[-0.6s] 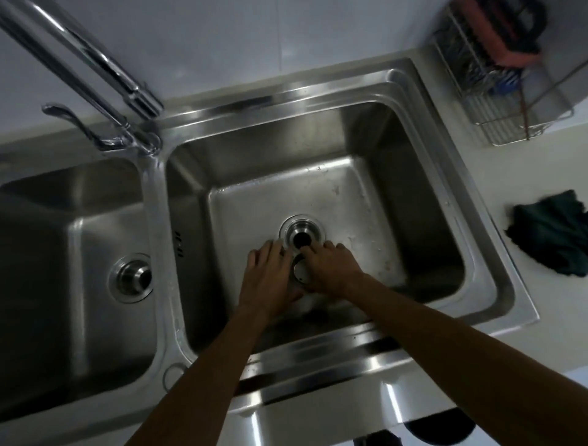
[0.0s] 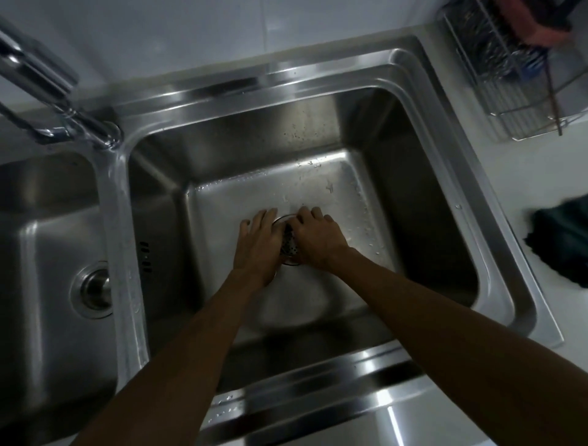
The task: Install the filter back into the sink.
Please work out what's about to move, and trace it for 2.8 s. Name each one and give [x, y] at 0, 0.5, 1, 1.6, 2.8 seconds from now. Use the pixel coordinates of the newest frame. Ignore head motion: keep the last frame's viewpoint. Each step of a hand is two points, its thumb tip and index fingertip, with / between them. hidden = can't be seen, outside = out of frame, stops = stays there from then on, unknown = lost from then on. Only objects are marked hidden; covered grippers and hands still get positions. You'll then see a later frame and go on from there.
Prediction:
round perforated metal sink strainer: [288, 243] [258, 269] [256, 268] [79, 274] [94, 294]
left hand: [289, 252]/[287, 215] [267, 280]/[248, 234] [252, 277]/[241, 251] [97, 299]/[39, 243] [98, 310]/[76, 274]
right hand: [283, 258]/[293, 218] [279, 281]/[269, 228] [259, 289]/[255, 245] [92, 312]/[61, 238] [104, 311]/[92, 271]

